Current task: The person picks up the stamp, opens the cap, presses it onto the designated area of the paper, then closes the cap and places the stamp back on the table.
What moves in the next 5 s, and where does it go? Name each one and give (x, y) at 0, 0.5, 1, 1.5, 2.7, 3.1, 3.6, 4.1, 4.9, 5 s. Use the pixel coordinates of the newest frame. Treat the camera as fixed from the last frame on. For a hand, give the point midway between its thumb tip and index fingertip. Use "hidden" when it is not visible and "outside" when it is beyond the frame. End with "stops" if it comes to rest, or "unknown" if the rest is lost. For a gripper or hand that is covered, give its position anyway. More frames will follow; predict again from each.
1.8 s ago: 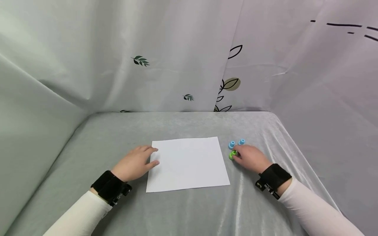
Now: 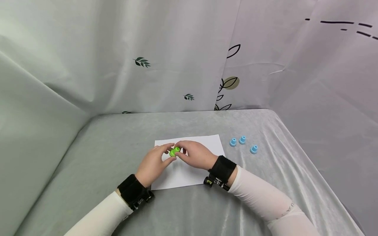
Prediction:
green stamp: (175, 151) (180, 153) (190, 155) (193, 156) (184, 147) (171, 142) (165, 141) (160, 141) stops
green stamp cap: (172, 153) (162, 153) hidden hidden (129, 159) stops
left hand: (172, 153) (160, 158) (136, 158) (125, 163) (171, 168) (173, 172) stops
right hand: (171, 153) (176, 155) (186, 157) (191, 158) (180, 149) (167, 143) (162, 142) (157, 142) stops

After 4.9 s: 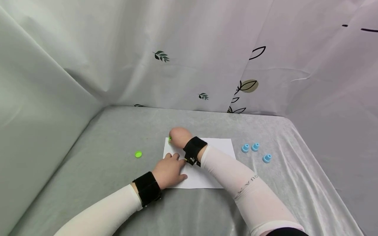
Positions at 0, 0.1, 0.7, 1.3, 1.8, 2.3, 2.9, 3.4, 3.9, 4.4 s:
green stamp: (170, 140) (170, 139) (171, 140) (172, 139) (185, 137) (199, 154) (205, 166) (203, 166) (199, 160) (195, 163)
green stamp cap: (138, 154) (138, 154) (138, 154) (138, 154) (138, 154) (138, 154) (139, 153) (153, 153) (183, 162) (189, 165)
left hand: (182, 173) (182, 173) (183, 174) (181, 171) (176, 164) (140, 154) (135, 156) (149, 156) (180, 165) (186, 170)
right hand: (168, 142) (168, 142) (167, 142) (167, 140) (181, 140) (195, 156) (201, 170) (200, 170) (194, 163) (192, 165)

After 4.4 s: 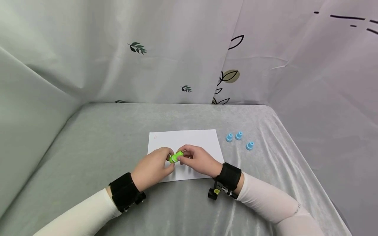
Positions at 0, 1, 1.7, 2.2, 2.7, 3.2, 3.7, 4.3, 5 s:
green stamp: (177, 156) (179, 153) (164, 147) (134, 145) (124, 150) stops
green stamp cap: (172, 159) (176, 155) (161, 150) hidden hidden hidden hidden hidden hidden
left hand: (169, 164) (175, 158) (161, 151) (131, 148) (120, 155) (121, 148) (154, 150) (159, 155) (156, 155)
right hand: (174, 159) (176, 156) (179, 154) (199, 146) (207, 146) (209, 147) (216, 144) (228, 139) (226, 139)

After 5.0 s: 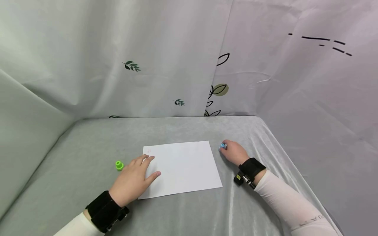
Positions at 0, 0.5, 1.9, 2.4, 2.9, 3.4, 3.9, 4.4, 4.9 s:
blue stamp: (223, 146) (210, 147) (187, 168) (185, 169) (188, 168) (192, 169) (194, 168) stops
blue stamp cap: hidden hidden (183, 171) (181, 172) (168, 169) (139, 167) (131, 170) (124, 173) (117, 176)
left hand: (152, 167) (158, 165) (182, 172) (179, 172) (166, 174) (138, 174) (116, 180) (111, 184) (111, 183)
right hand: (219, 148) (207, 148) (182, 173) (181, 172) (184, 172) (188, 172) (190, 172) stops

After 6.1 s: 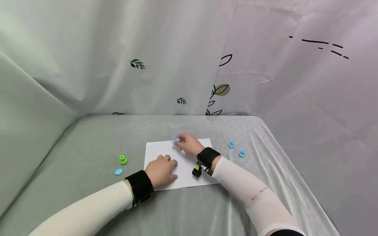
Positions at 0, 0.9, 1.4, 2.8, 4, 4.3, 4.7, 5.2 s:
blue stamp: (175, 141) (170, 142) (169, 143) (169, 142) (183, 147) (186, 154) (188, 162) (191, 164)
left hand: (172, 174) (173, 174) (173, 174) (173, 173) (172, 171) (163, 167) (135, 167) (111, 172)
right hand: (171, 143) (166, 144) (164, 146) (164, 146) (179, 151) (182, 158) (184, 165) (188, 169)

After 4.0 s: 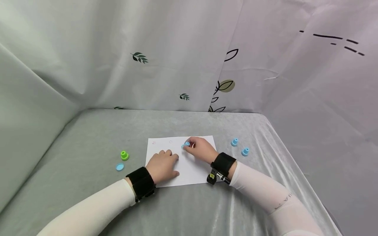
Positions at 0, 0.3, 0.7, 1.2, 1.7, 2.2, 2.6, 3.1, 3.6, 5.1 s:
blue stamp: (185, 145) (188, 152) (190, 160) (194, 163) (194, 163) (195, 163) (195, 163) (185, 163) (183, 162) (180, 160)
blue stamp cap: (120, 167) (120, 167) (120, 167) (120, 167) (121, 166) (122, 166) (125, 167) (158, 163) (178, 164) (177, 162)
left hand: (174, 169) (165, 164) (136, 164) (112, 168) (115, 171) (115, 171) (119, 171) (152, 167) (174, 168) (176, 165)
right hand: (181, 148) (184, 156) (186, 164) (190, 167) (190, 167) (190, 167) (190, 167) (180, 167) (178, 167) (181, 162)

